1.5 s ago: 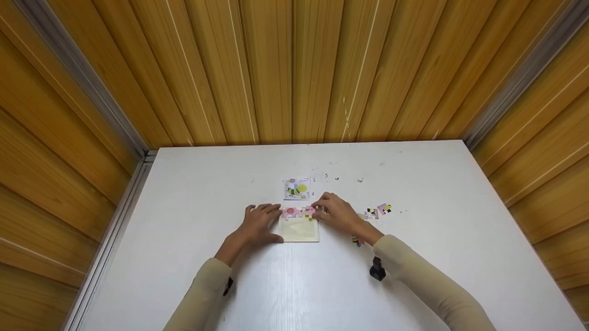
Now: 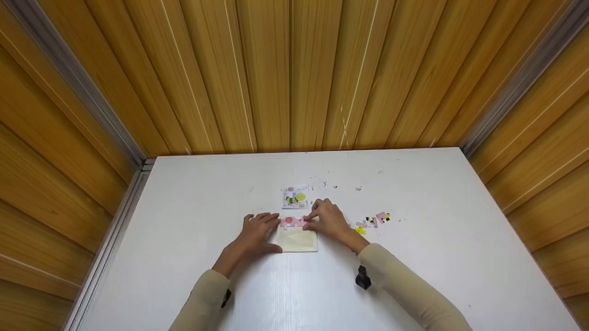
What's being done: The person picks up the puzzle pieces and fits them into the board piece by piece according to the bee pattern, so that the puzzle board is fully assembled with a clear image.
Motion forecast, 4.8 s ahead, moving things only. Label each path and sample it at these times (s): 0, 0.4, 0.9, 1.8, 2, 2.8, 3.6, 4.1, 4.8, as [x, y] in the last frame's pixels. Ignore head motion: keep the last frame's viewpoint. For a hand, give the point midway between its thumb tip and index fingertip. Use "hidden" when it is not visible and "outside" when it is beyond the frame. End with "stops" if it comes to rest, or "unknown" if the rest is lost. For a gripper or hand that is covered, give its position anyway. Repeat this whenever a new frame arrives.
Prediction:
right hand: [308, 225] [308, 226] [309, 225] [375, 215] [377, 221] [370, 223] [372, 229] [376, 231] [376, 233]

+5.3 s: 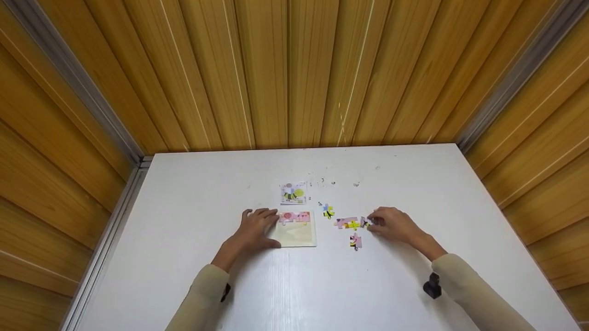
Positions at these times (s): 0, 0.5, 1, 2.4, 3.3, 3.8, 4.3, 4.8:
pink, black and yellow puzzle piece: [365, 222] [356, 220] [334, 221] [289, 227] [284, 226] stops
right hand: [374, 227] [363, 224] [341, 226] [297, 231] [291, 231] stops

